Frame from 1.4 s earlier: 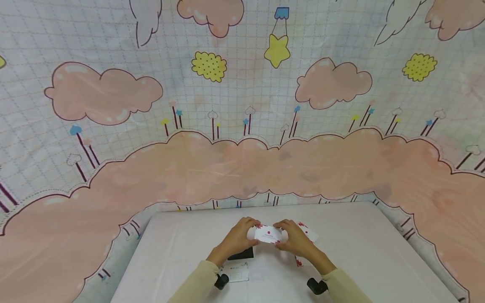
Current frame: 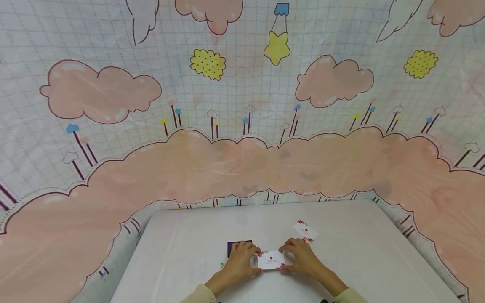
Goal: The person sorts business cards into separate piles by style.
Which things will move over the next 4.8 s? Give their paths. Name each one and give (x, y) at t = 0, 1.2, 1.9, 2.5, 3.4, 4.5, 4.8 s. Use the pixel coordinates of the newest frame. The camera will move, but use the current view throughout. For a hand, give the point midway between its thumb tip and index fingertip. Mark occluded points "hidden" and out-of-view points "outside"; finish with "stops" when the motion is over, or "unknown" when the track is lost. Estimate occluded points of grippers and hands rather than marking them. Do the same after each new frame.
white business card with red flowers: (271, 260) (272, 269) stops
left hand: (257, 262) (256, 261) (268, 244) (280, 238) (287, 242) (289, 249) (290, 248)
right hand: (275, 261) (278, 263) (289, 256) (301, 255) (303, 259) stops

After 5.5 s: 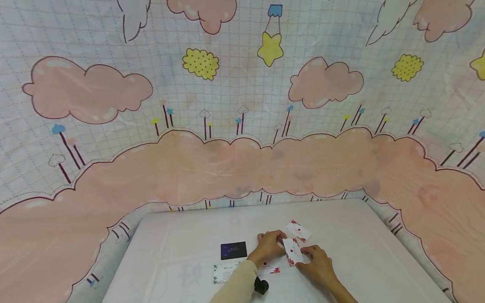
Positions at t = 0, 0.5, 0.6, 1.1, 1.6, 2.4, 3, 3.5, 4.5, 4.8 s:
white business card with red flowers: (293, 252) (293, 252) (293, 252) (296, 251) (295, 248) (289, 248) (285, 245) (280, 244) (268, 258) (267, 259)
left hand: (282, 245) (281, 247) (281, 247) (283, 246) (283, 242) (279, 244) (275, 241) (268, 242) (255, 260) (254, 262)
right hand: (294, 258) (294, 259) (295, 259) (295, 256) (293, 253) (289, 254) (287, 249) (285, 248) (273, 258) (272, 259)

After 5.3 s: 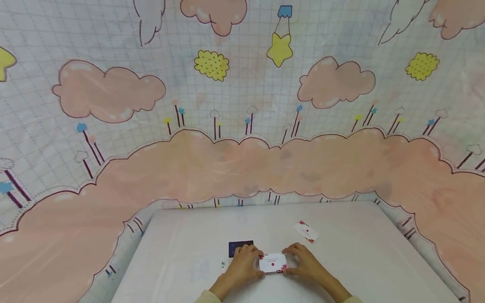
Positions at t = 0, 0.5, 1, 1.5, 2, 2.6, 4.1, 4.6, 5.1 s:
left hand: (259, 265) (259, 267) (259, 266) (259, 265) (265, 254) (276, 238) (289, 225) (292, 230) (291, 229)
right hand: (278, 262) (277, 264) (277, 264) (278, 265) (284, 256) (294, 243) (312, 232) stops

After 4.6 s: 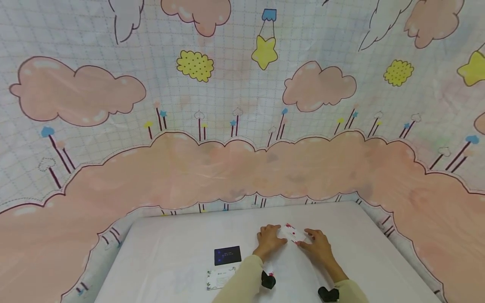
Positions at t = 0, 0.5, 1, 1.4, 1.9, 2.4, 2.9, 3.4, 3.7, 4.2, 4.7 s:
white business card with red flowers: (293, 234) (293, 233) (293, 234) (293, 235) (294, 237) (295, 239) (293, 237) (289, 238) (287, 240) (280, 240) (272, 246)
left hand: (278, 233) (278, 233) (279, 234) (279, 235) (280, 237) (280, 237) (278, 232) (276, 234) (274, 236) (268, 239) (259, 246)
right hand: (297, 237) (297, 238) (297, 240) (296, 240) (296, 241) (296, 243) (293, 240) (290, 241) (286, 241) (281, 241) (274, 247)

